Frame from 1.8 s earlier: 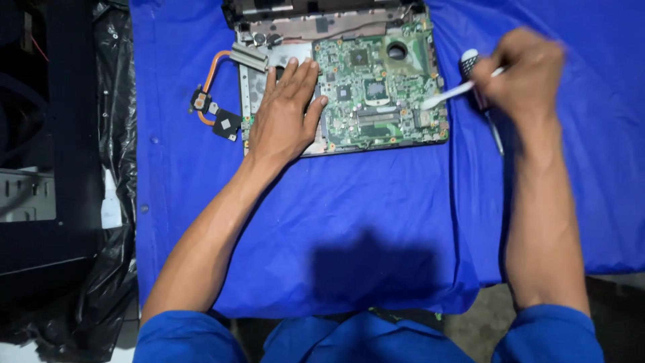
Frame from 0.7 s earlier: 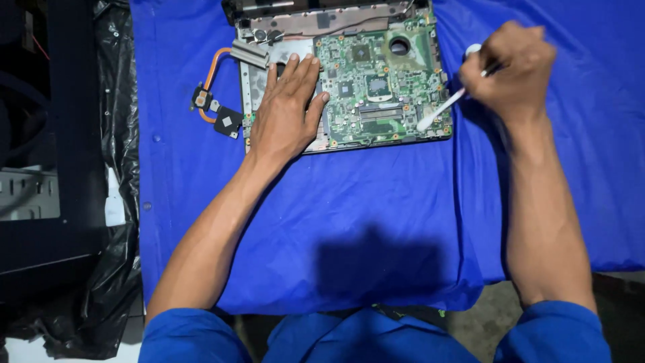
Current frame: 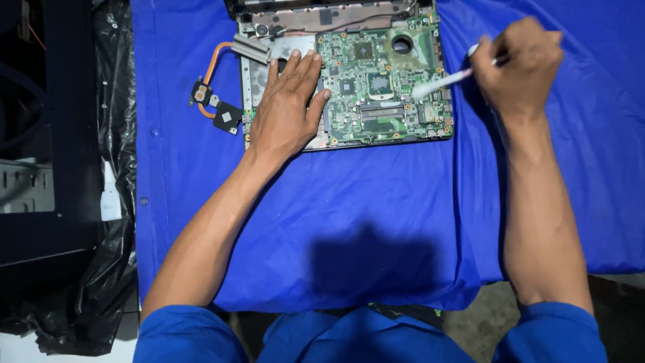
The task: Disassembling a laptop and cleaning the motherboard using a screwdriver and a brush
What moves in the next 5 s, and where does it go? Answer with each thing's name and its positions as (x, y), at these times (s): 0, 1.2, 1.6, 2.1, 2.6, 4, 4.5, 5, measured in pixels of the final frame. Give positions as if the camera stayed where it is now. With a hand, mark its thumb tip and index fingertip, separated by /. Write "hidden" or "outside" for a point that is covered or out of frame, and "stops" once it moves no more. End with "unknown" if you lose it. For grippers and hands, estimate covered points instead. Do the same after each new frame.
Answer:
white and pink toothbrush: (459, 77) (395, 92) (371, 117) (348, 130) (327, 158) (352, 72) (376, 62) (398, 62)
left hand: (328, 93)/(319, 56) (329, 94)/(320, 56) (316, 135)/(314, 108) (312, 139)/(309, 111) (311, 138)/(314, 113) (311, 141)/(313, 109) stops
right hand: (486, 38)/(504, 59) (403, 60)/(428, 77) (371, 104)/(393, 99) (381, 158)/(350, 135) (337, 196)/(324, 161) (359, 87)/(350, 71) (420, 78)/(387, 64) (432, 65)/(413, 63)

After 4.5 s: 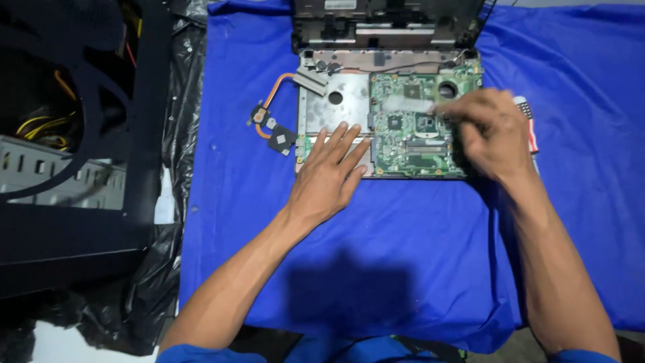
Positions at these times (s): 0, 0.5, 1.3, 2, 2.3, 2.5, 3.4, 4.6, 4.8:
white and pink toothbrush: (431, 107) (451, 109) (468, 113) (448, 119) (446, 128) (441, 127) (436, 139) stops
right hand: (472, 125)/(442, 109) (483, 115)/(466, 111) (502, 111)/(489, 106) (473, 106)/(473, 109) (479, 109)/(475, 115) (471, 113)/(464, 111) (454, 123)/(467, 135) (461, 111)/(473, 126) (457, 114)/(470, 127)

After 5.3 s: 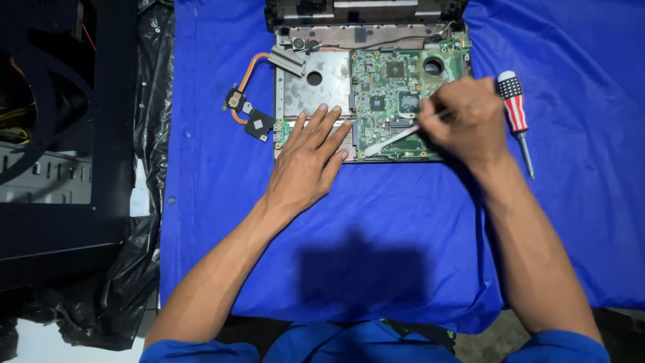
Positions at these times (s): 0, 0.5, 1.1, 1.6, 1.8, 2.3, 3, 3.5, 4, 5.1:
white and pink toothbrush: (411, 130) (417, 129) (407, 132) (419, 113) (414, 121) (409, 123) (418, 105) (411, 113) (420, 113) (419, 132)
right hand: (427, 103)/(438, 110) (424, 99)/(433, 102) (400, 112)/(417, 98) (416, 89)/(442, 88) (417, 90)/(436, 94) (406, 107)/(436, 111) (428, 89)/(451, 99) (410, 108)/(440, 107) (443, 93)/(456, 113) (440, 102)/(457, 121)

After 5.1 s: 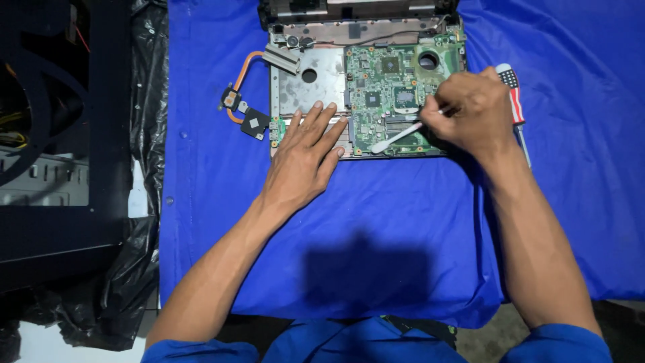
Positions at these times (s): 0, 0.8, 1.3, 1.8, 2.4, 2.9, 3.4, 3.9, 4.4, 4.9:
white and pink toothbrush: (415, 127) (409, 124) (414, 108) (415, 105) (376, 90) (258, 102) (275, 134) (291, 142) (248, 141) (235, 144)
left hand: (340, 150)/(346, 119) (341, 150)/(346, 119) (340, 150)/(346, 119) (341, 149)/(347, 119) (336, 140)/(337, 124) (257, 107)/(261, 101) (271, 138)/(257, 137) (292, 146)/(279, 146) (247, 148)/(234, 144) (235, 150)/(222, 146)
right hand: (435, 96)/(453, 114) (425, 92)/(440, 111) (437, 74)/(449, 100) (438, 71)/(450, 94) (418, 129)/(396, 96) (387, 118)/(383, 108) (411, 96)/(411, 84) stops

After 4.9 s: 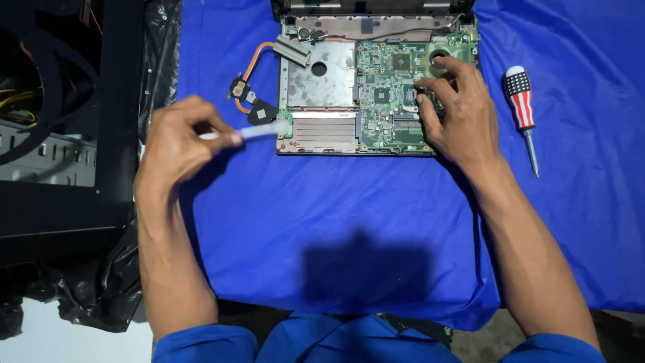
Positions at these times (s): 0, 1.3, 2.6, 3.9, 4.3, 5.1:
white and pink toothbrush: (242, 134) (243, 132) (310, 144) (307, 140) (296, 134) (275, 129)
left hand: (241, 140)/(229, 135) (240, 138)/(228, 133) (297, 146)/(297, 147) (301, 144)/(305, 137) (291, 140)/(292, 133) (270, 132)/(269, 126)

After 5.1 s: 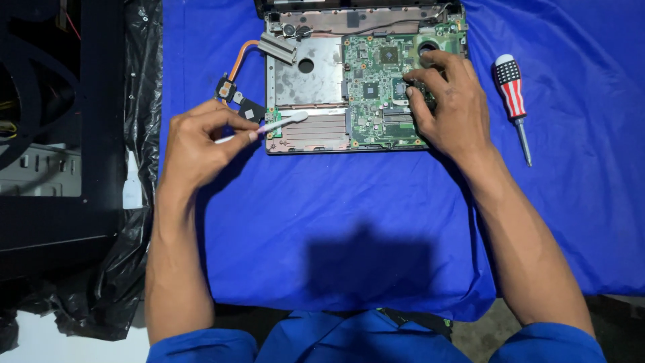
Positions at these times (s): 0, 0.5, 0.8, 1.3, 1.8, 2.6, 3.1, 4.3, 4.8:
white and pink toothbrush: (262, 129) (255, 141) (267, 139) (300, 142) (297, 136) (300, 139) (284, 129) (291, 148) (259, 145)
left hand: (257, 133)/(256, 126) (249, 145)/(248, 137) (261, 145)/(259, 139) (296, 141)/(291, 138) (293, 139)/(287, 138) (296, 145)/(292, 140) (281, 134)/(274, 129) (287, 153)/(285, 146) (253, 149)/(255, 137)

